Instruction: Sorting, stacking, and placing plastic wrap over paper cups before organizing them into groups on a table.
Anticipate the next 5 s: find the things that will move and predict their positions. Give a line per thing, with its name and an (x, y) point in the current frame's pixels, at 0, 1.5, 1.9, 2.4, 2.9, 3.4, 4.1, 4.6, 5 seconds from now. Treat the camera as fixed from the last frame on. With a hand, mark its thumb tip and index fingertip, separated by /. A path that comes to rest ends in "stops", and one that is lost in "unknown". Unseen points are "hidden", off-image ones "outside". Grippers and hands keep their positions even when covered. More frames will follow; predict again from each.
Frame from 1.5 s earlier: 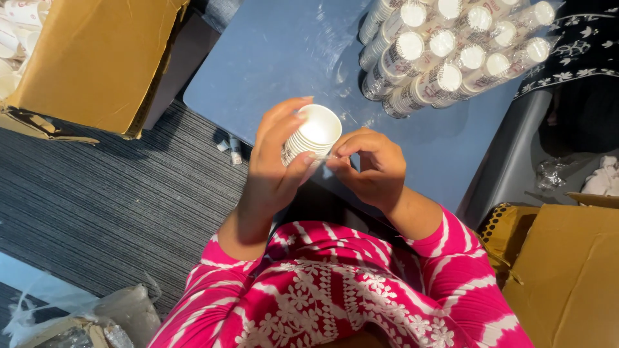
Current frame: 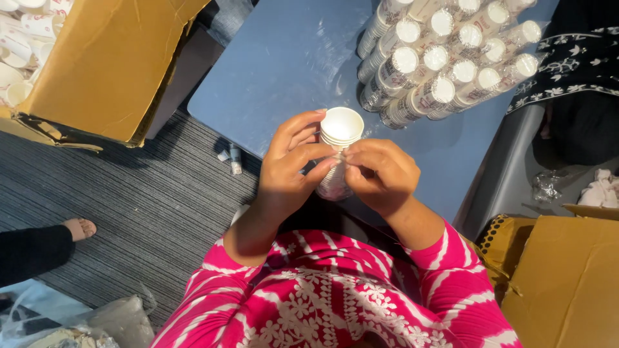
stack of paper cups in clear plastic sleeve: (337, 153) (335, 166) (343, 174) (407, 177) (402, 161) (385, 188) (394, 162) (388, 160) (361, 130)
left hand: (336, 163)/(335, 148) (331, 152)/(324, 145) (352, 152)/(347, 145) (387, 156)/(380, 141) (397, 174)/(401, 164) (395, 163)/(389, 157) (388, 155)/(383, 150) (328, 137)/(315, 109) (268, 134)/(265, 121)
right hand: (348, 156)/(355, 155) (348, 157)/(352, 139) (378, 142)/(380, 137) (416, 165)/(423, 158) (408, 180)/(418, 174) (414, 180)/(426, 168) (422, 162)/(431, 160) (401, 156)/(412, 149) (380, 131)/(391, 124)

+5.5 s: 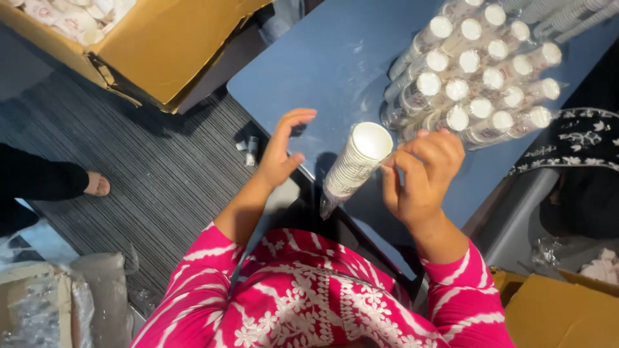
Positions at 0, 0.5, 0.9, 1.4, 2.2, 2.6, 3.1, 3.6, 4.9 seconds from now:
stack of paper cups in clear plastic sleeve: (354, 164) (304, 173) (302, 140) (300, 182) (349, 100) (324, 131) (300, 142) (298, 171) (318, 165)
left hand: (306, 147)/(306, 112) (311, 164)/(302, 119) (296, 144)/(298, 141) (309, 140)/(304, 134) (292, 129)/(285, 95) (333, 156)/(325, 117) (287, 112)/(296, 107) (293, 132)/(286, 143) (352, 218)/(331, 178)
right hand: (374, 155)/(383, 151) (327, 149)/(330, 145) (320, 145)/(324, 138) (328, 145)/(333, 131) (352, 124)/(350, 117) (357, 134)/(361, 127) (334, 131)/(341, 115) (292, 162)/(306, 135) (331, 107)/(327, 108)

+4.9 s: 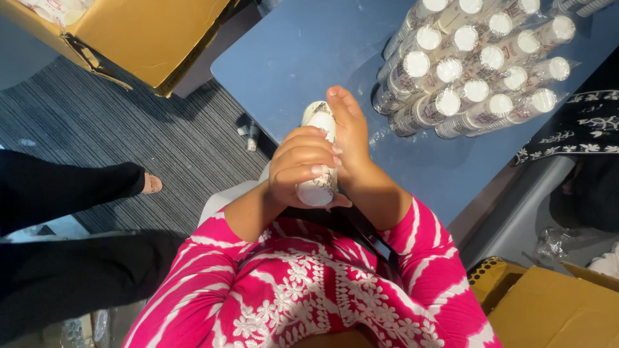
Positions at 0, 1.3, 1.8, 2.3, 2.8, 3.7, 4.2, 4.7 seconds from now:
stack of paper cups in clear plastic sleeve: (318, 155) (283, 114) (289, 133) (270, 84) (337, 12) hidden hidden hidden
left hand: (353, 211)/(326, 170) (319, 133)/(298, 94) (306, 125)/(293, 95) (302, 115)/(284, 85) (347, 43)/outside (371, 48)/(389, 4) (360, 18)/outside (410, 68)/(407, 63)
right hand: (333, 91)/(330, 92) (320, 104)/(307, 99) (320, 99)/(313, 91) (435, 141)/(435, 121) (567, 156)/(580, 154) (491, 129)/(495, 122) (505, 126)/(507, 117) outside

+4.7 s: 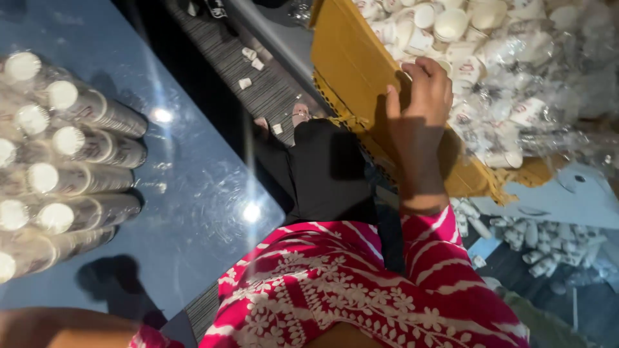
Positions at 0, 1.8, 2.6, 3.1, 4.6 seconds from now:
stack of nested white paper cups: hidden hidden (416, 93) (418, 90) (414, 80)
bunch of clear printed plastic sleeves: (542, 87) (461, 83) (509, 95) hidden (564, 78)
white paper cup with red print: hidden hidden hidden (476, 99) (449, 84)
left hand: (30, 212)/(22, 215) (410, 141)/(403, 117) (416, 109)/(435, 83) (424, 105)/(422, 67) (415, 100)/(421, 57)
right hand: (392, 86)/(405, 65) (463, 38)/(468, 25) (509, 47)/(511, 36) unknown

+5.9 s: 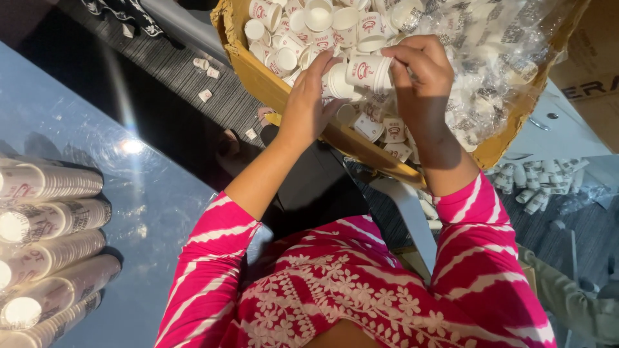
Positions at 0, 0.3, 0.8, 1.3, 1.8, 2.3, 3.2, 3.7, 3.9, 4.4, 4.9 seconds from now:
bunch of clear printed plastic sleeves: (484, 53) (484, 53) (484, 53) (484, 53) (484, 53) (484, 53) (468, 62) (480, 62) stops
few nested paper cups with red print: hidden hidden hidden (363, 59) (405, 35) hidden hidden hidden hidden hidden hidden
white paper cup with red print: hidden hidden hidden hidden hidden hidden hidden (402, 86) (400, 86) (365, 73) hidden
left hand: (346, 101)/(329, 51) (347, 108)/(338, 53) (345, 105)/(348, 65) (347, 105)/(330, 51) (346, 102)/(326, 49) (346, 108)/(347, 66) (344, 106)/(343, 64) (342, 105)/(337, 62) (345, 103)/(337, 61) (344, 110)/(340, 68) (345, 107)/(344, 65)
right hand: (395, 61)/(389, 51) (376, 65)/(377, 56) (368, 73)/(369, 51) (378, 67)/(381, 63) (386, 67)/(387, 57) (376, 60)/(365, 53) (403, 110)/(399, 80) unknown

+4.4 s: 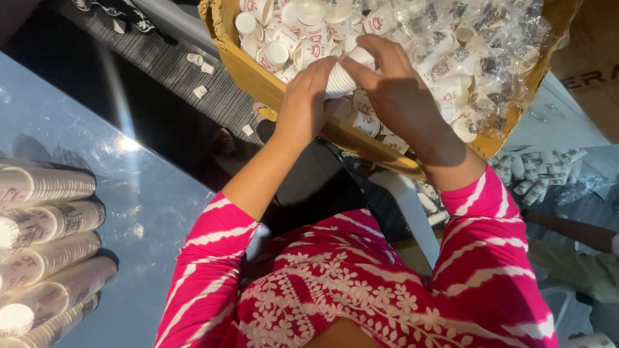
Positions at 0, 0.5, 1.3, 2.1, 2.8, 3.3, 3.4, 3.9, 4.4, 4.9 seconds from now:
stack of nested white paper cups: (342, 77) (342, 71) (348, 72) (383, 57) (373, 44) (385, 62) (388, 63) (381, 65) (363, 49) (372, 53)
white paper cup with red print: hidden hidden hidden hidden hidden hidden hidden hidden (370, 89) (414, 38)
left hand: (340, 101)/(334, 57) (340, 97)/(338, 54) (343, 101)/(344, 51) (369, 82)/(380, 29) (371, 80)/(359, 16) (371, 86)/(386, 26) (370, 86)/(387, 33) (365, 85)/(380, 37) (361, 71)/(353, 28) (358, 83)/(369, 28)
right hand: (372, 76)/(347, 52) (373, 132)/(355, 107) (385, 70)/(372, 57) (422, 58)/(452, 20) (392, 89)/(385, 77) (386, 92)/(402, 77) (389, 93)/(403, 80) (446, 64)/(447, 50) (388, 82)/(380, 66) (421, 61)/(427, 48)

